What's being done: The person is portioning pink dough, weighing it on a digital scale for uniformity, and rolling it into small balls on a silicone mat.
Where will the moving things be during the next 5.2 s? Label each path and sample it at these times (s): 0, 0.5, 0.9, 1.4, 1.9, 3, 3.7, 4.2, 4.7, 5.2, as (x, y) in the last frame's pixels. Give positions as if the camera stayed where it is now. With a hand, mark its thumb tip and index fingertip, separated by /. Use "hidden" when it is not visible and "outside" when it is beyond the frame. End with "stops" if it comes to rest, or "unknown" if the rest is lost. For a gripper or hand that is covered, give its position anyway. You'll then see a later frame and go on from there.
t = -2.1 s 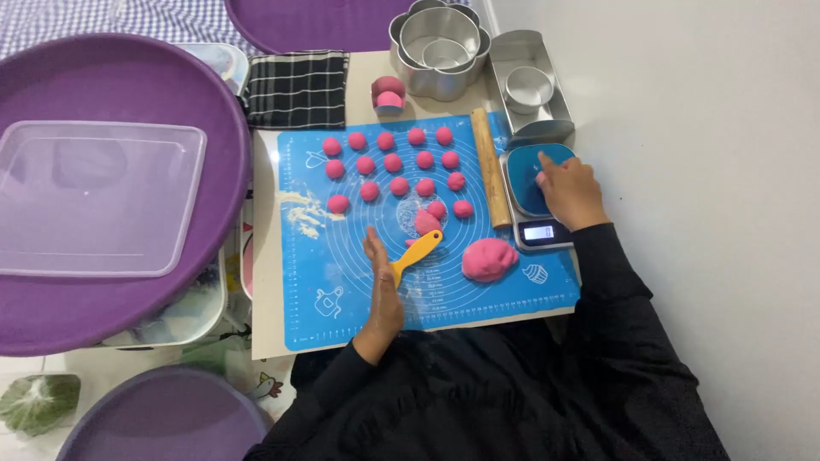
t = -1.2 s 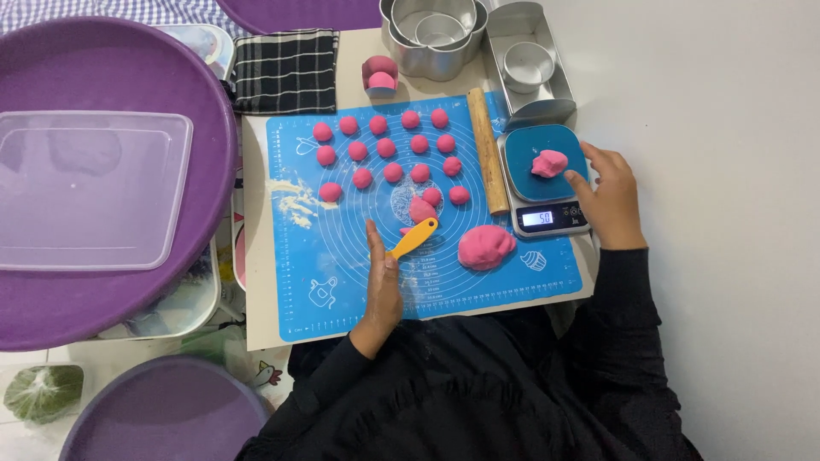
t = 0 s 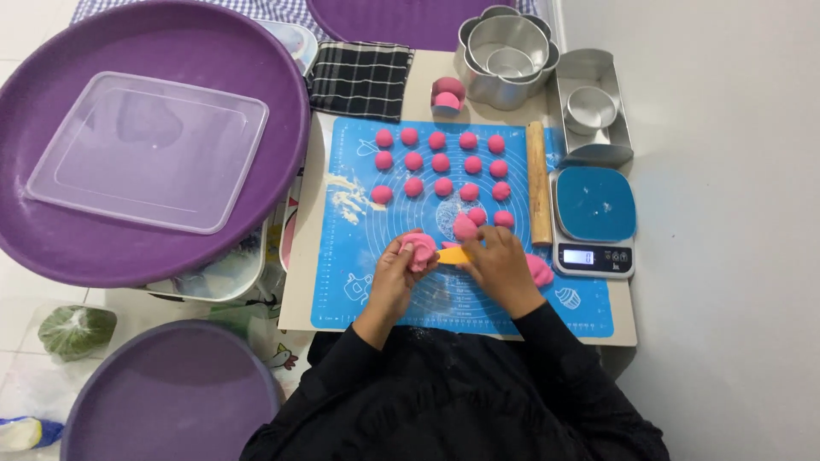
pink dough portion: (418, 250) (412, 245) (424, 259) (438, 272) (444, 277) (416, 277) (422, 295) (455, 288) (590, 194) (594, 199)
yellow plastic scraper: (452, 256) (462, 277) stops
small pink dough scrap: (448, 245) (452, 248) (454, 254) (458, 277) (472, 279) (474, 261) (471, 259) stops
left hand: (410, 245)/(417, 229) (412, 245)/(412, 235) (426, 257)/(427, 241) (449, 271)/(445, 255) (453, 274)/(455, 264) (430, 263)/(423, 266) (420, 250)/(422, 274) (453, 281)/(431, 228) (416, 257)/(390, 223) (398, 249)/(383, 242)
right hand: (458, 264)/(466, 248) (452, 262)/(457, 247) (453, 265)/(449, 244) (450, 288)/(446, 261) (460, 282)/(459, 269) (470, 261)/(474, 252) (473, 255)/(462, 251) (462, 284)/(449, 263) (588, 190)/(602, 173) (538, 204)/(518, 212)

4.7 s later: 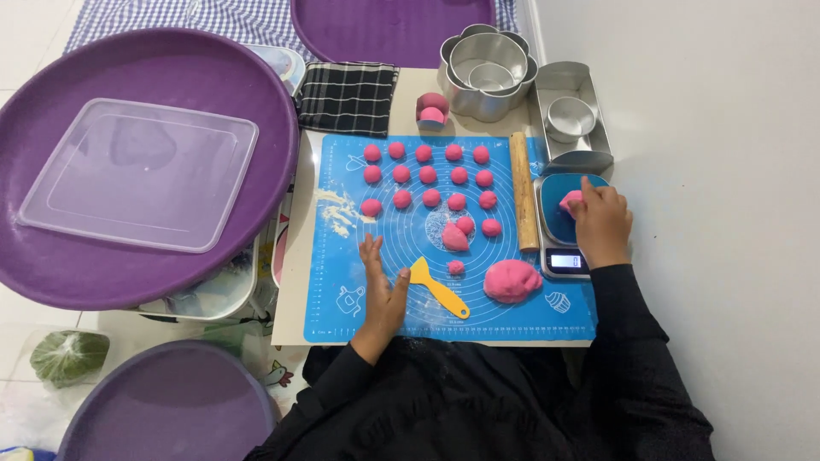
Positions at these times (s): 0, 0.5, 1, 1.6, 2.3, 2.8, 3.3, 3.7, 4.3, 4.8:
pink dough portion: (571, 202) (576, 207) (576, 207) (576, 207) (576, 207) (576, 207) (582, 199) (447, 270) (445, 294) (442, 294)
left hand: (405, 268)/(379, 236) (387, 260)/(372, 255) (342, 261)/(335, 249) (343, 263)/(337, 255) (399, 266)/(409, 250) (409, 262)/(412, 262) (396, 261)/(408, 265) (460, 282)/(448, 240) (460, 292)/(472, 265) (443, 288)/(455, 272)
right hand: (570, 198)/(582, 182) (521, 212)/(503, 221) (353, 266)/(334, 233) (376, 251)/(361, 232) (401, 266)/(389, 264) (602, 204)/(607, 184) (566, 198)/(579, 188) (465, 274)/(445, 250) (446, 305)/(441, 283) (454, 304)/(439, 279)

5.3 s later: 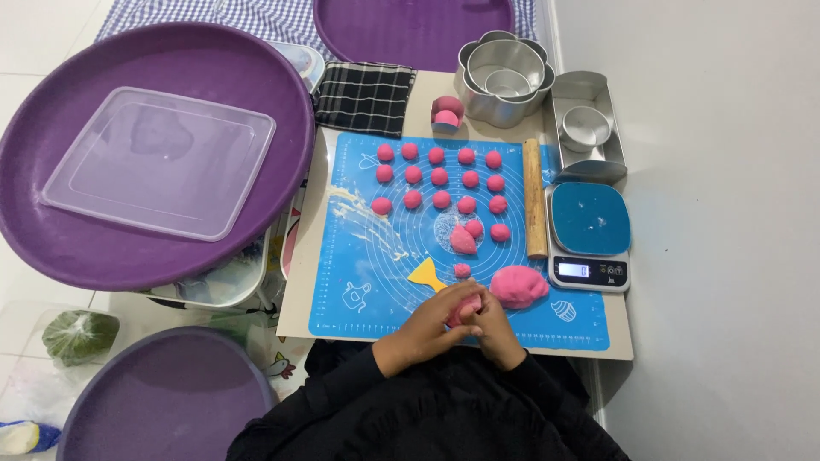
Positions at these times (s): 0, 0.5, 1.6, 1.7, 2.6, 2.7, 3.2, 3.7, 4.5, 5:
pink dough portion: (465, 309) (453, 300) (438, 288) (436, 291) (449, 314) (448, 314) (443, 306) (445, 314) hidden hidden
left hand: (481, 333)/(481, 289) (447, 306)/(462, 263) (433, 278)/(442, 263) (428, 281)/(438, 263) (454, 294)/(465, 301) (449, 288)/(461, 306) (443, 281)/(454, 298) (445, 286)/(463, 271) (417, 246)/(441, 224) (390, 247)/(439, 236)
right hand: (465, 309)/(462, 294) (451, 300)/(449, 290) (437, 317)/(449, 271) (436, 319)/(445, 276) (502, 290)/(470, 261) (479, 292)/(462, 265) (468, 292)/(466, 261) (460, 293)/(467, 261) (430, 285)/(427, 238) (406, 305)/(398, 267)

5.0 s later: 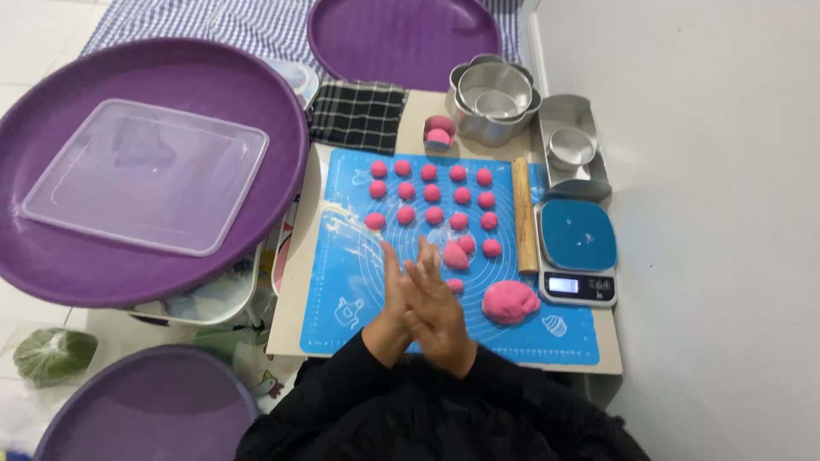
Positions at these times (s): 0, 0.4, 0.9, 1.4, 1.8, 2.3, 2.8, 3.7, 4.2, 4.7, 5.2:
pink dough portion: hidden hidden hidden hidden hidden hidden (441, 313) (463, 329) (453, 331) (442, 334) hidden
left hand: (386, 256)/(435, 246) (425, 264)/(439, 245) (382, 243)/(443, 230) (388, 241)/(451, 229) (402, 256)/(451, 237) (408, 294)/(426, 260) (411, 306)/(418, 274) (412, 258)/(483, 264) (387, 253)/(458, 237) (385, 250)/(451, 231) (402, 245)/(450, 237)
right hand: (404, 313)/(397, 275) (397, 323)/(387, 284) (405, 321)/(400, 305) (417, 335)/(404, 316) (401, 342)/(381, 317) (404, 342)/(393, 326) (411, 318)/(401, 288) (434, 334)/(442, 318) (424, 336)/(428, 329) (411, 331)/(410, 316) (405, 342)/(399, 328)

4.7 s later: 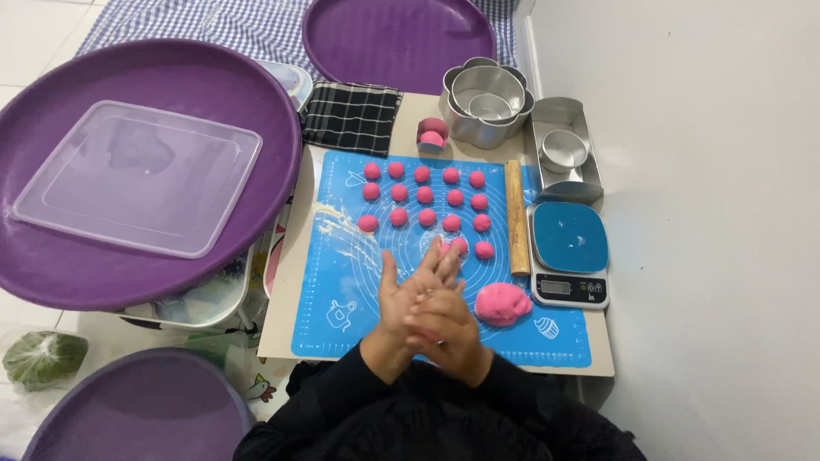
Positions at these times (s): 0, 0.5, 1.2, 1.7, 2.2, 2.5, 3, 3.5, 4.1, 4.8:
pink dough portion: (433, 338) hidden hidden (418, 307) (430, 314) (435, 304) (433, 317) (436, 306) (427, 296) (483, 242)
left hand: (377, 254)/(442, 236) (394, 250)/(442, 242) (385, 245)/(455, 238) (386, 235)/(442, 230) (403, 242)/(467, 245) (399, 252)/(450, 251) (409, 260)/(464, 257) (425, 270)/(448, 264) (413, 268)/(428, 280) (400, 257)/(443, 253)
right hand: (402, 336)/(402, 320) (396, 346)/(391, 332) (412, 334)/(415, 323) (405, 324)/(412, 284) (402, 317)/(409, 286) (415, 306)/(419, 279) (410, 308)/(411, 299) (420, 309)/(421, 280) (420, 306)/(420, 283) (482, 251)/(479, 232)

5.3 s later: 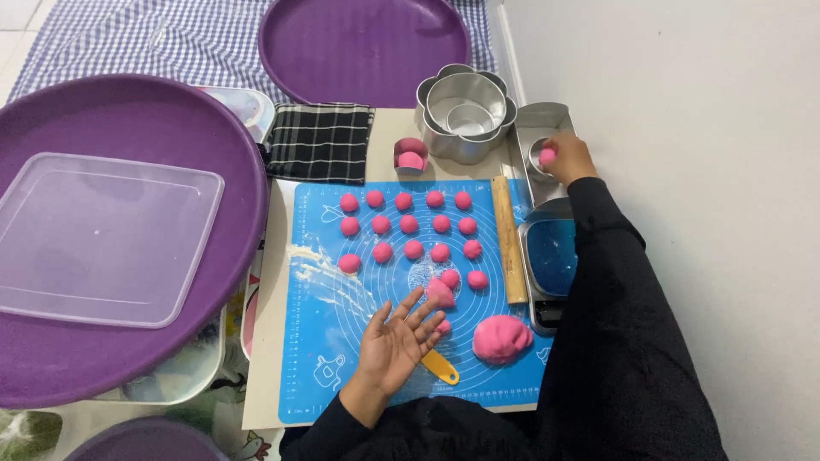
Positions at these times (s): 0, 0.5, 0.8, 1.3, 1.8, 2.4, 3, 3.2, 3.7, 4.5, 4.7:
pink dough portion: (548, 158) (544, 155) (548, 158) (555, 158) (559, 154) (395, 109) (390, 126) (390, 126) (390, 126) (390, 126) hidden
small round metal tin: (546, 158) (546, 158) (546, 158) (553, 156) (555, 151) (388, 102) (384, 120) stops
small round metal tin: (469, 122) (469, 122) (469, 122) (469, 122) (469, 122) (469, 122) (469, 122) (457, 118) (458, 115) (375, 154) (367, 153)
left hand: (388, 303)/(422, 288) (395, 299)/(428, 286) (398, 303)/(429, 290) (392, 306)/(423, 293) (366, 310)/(394, 294) (329, 320)/(357, 303) (334, 318)/(363, 303) (337, 316)/(368, 302) (338, 317)/(369, 303) (345, 321)/(374, 307) (344, 319)/(374, 306)
right hand: (543, 166)/(547, 146) (542, 161)/(537, 145) (554, 152)/(553, 140) (569, 149)/(568, 136) (578, 140)/(586, 144) (410, 86)/(415, 80) (427, 102)/(420, 85) (459, 120)/(469, 107) (489, 111)/(486, 108) (396, 135)/(387, 130) (393, 138)/(384, 131)

